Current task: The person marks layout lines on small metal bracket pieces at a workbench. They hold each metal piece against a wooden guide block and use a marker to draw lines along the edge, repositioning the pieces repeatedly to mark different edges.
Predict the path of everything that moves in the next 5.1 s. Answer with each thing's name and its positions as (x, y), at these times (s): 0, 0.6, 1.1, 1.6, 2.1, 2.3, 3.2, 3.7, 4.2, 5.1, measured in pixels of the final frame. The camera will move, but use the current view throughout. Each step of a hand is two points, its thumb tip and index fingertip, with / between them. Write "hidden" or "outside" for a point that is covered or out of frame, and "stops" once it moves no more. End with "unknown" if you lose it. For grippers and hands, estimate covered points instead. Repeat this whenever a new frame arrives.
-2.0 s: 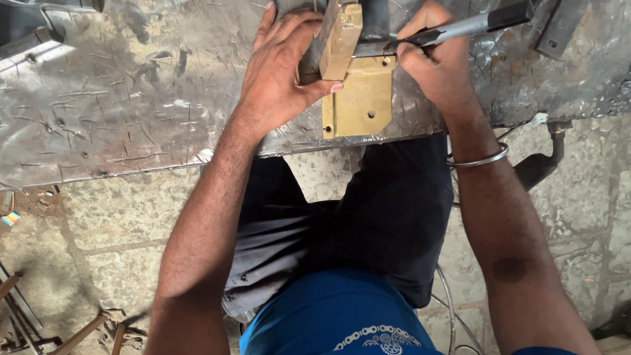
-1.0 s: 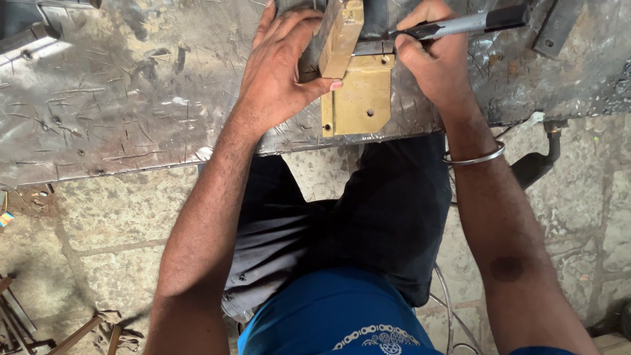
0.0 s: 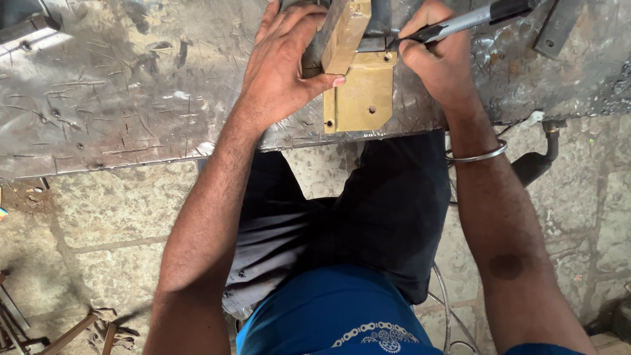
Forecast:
black and grey marker pen: (467, 21) (473, 21) (464, 15) (462, 16) (439, 61) (414, 80) (416, 84) (409, 81) (403, 78) (390, 3)
yellow bracket with upright post: (356, 86) (359, 80) (372, 74) (373, 74) (370, 73) (361, 67) (362, 74) (359, 72) (354, 70) (356, 27)
steel bracket with upright post: (375, 24) (368, 8) outside outside outside outside outside outside outside (249, 97)
left hand: (344, 85)/(332, 19) (345, 80)/(328, 12) (379, 36)/outside outside (321, 28)/outside (330, 60)/(315, 17) (343, 63)/(316, 33) (341, 62)/(313, 32) outside (175, 48)/(184, 66)
right hand: (408, 45)/(412, 43) outside outside outside (412, 32)/(427, 5) (401, 50)/(423, 24) (396, 57)/(415, 29) (390, 56)/(414, 26) (391, 55)/(416, 22) outside

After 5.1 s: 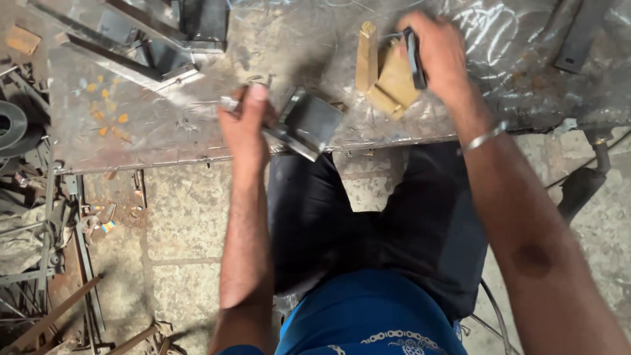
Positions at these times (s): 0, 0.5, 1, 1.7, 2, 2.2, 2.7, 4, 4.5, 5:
black and grey marker pen: (415, 59) (419, 119) (418, 105) (422, 125) (424, 114) (423, 113) (416, 110) (430, 108) (428, 113) (392, 109)
yellow bracket with upright post: (388, 77) (387, 71) (378, 68) (379, 67) (381, 64) (382, 61) (368, 48) (383, 59) (383, 59) (384, 48)
steel bracket with upright post: (304, 122) (319, 141) (366, 147) (387, 136) (387, 121) (388, 120) (385, 117) (383, 118) (382, 118) (378, 121)
left hand: (260, 88)/(263, 101) (299, 123)/(283, 117) (351, 130)/(345, 118) (376, 119)/(342, 100) (381, 102)/(349, 70) (377, 103)/(347, 77) (373, 105)/(351, 87) (370, 100)/(349, 83) stops
right hand: (397, 49)/(401, 25) (401, 98)/(415, 74) (402, 94)/(413, 67) (403, 117)/(421, 84) (405, 104)/(420, 73) (402, 104)/(418, 77) (406, 96)/(428, 70) (404, 97)/(411, 71) (405, 96)/(416, 73) (377, 98)/(386, 73)

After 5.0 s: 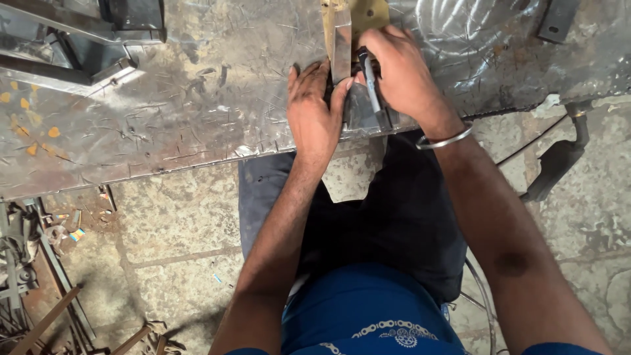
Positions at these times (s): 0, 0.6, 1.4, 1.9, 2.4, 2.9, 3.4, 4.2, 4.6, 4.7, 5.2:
yellow bracket with upright post: (361, 20) (341, 26) (341, 25) (337, 19) (350, 20) (351, 10) (349, 11) (351, 16) stops
right hand: (357, 77)/(364, 48) (355, 74)/(363, 44) (351, 74)/(365, 40) (348, 75)/(355, 37) (354, 72)/(359, 41) (355, 68)/(358, 37) (354, 70)/(358, 38) (355, 72)/(362, 42) stops

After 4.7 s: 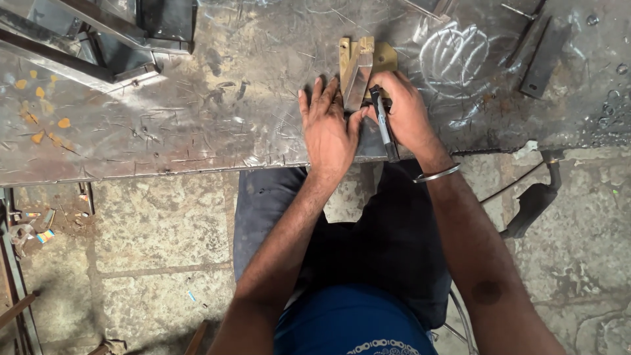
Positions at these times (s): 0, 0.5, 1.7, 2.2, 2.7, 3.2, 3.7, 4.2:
black and grey marker pen: (384, 124) (385, 124) (457, 88) (450, 92) (447, 93) (447, 93) (445, 94) (464, 89)
yellow bracket with upright post: (367, 61) (368, 60) (374, 83) stops
left hand: (365, 110)/(338, 86) (366, 111)/(339, 89) (360, 124)/(353, 76) stops
right hand: (364, 109)/(374, 84) (363, 110)/(375, 84) (410, 101)/(415, 97) (403, 104)/(410, 102) (401, 106)/(408, 104) (402, 107)/(407, 106) (401, 108)/(407, 107) (420, 97)/(424, 89)

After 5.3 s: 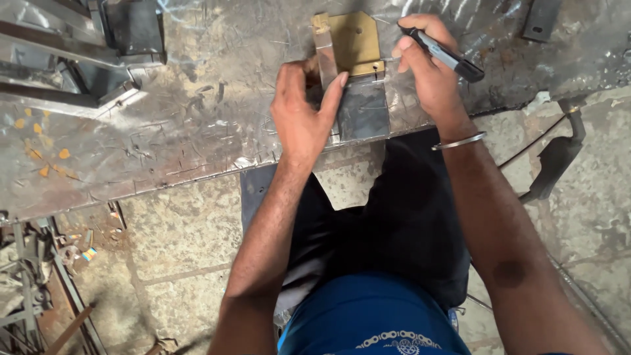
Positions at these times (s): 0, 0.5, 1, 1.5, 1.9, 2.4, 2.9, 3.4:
black and grey marker pen: (442, 52) (444, 55) (446, 52) (430, 69) (403, 105) (397, 90) (374, 95) (374, 93)
steel bracket with upright post: (358, 106) (362, 110) (356, 126) (348, 128) (343, 129) stops
left hand: (344, 77)/(315, 66) (355, 72)/(308, 41) (334, 91)/(303, 67) (337, 125)/(314, 98) stops
right hand: (403, 41)/(404, 24) (403, 41)/(402, 27) (407, 38)/(404, 26) (392, 58)/(398, 38) (373, 94)/(386, 70) (366, 93)/(375, 61) stops

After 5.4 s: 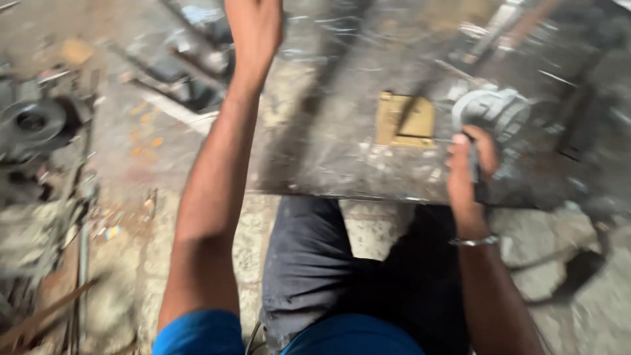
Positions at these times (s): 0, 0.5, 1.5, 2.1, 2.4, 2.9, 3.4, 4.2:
black and grey marker pen: (475, 168) (553, 58) (478, 185) (470, 183) (420, 205) (419, 160) (412, 178) (443, 183)
yellow bracket with upright post: (405, 120) (405, 120) (378, 123) (373, 116) (370, 111) (388, 106) (395, 124) (394, 125)
steel bracket with upright post: (473, 51) (474, 57) (448, 135) (413, 170) (399, 168) (391, 159) (384, 176) (385, 178)
left hand: outside/(263, 1) (372, 165)/(346, 129) (370, 146)/(361, 118) (379, 160)/(358, 115) (407, 161)/(371, 128) (386, 130)/(372, 99) (379, 156)/(365, 118) (375, 158)/(359, 141)
right hand: (458, 139)/(462, 131) (523, 41)/(572, 15) (458, 147)/(474, 142) (439, 150)/(449, 136) (402, 182)/(422, 164) (405, 145)/(423, 117) (401, 161)/(413, 143) (421, 170)/(442, 148)

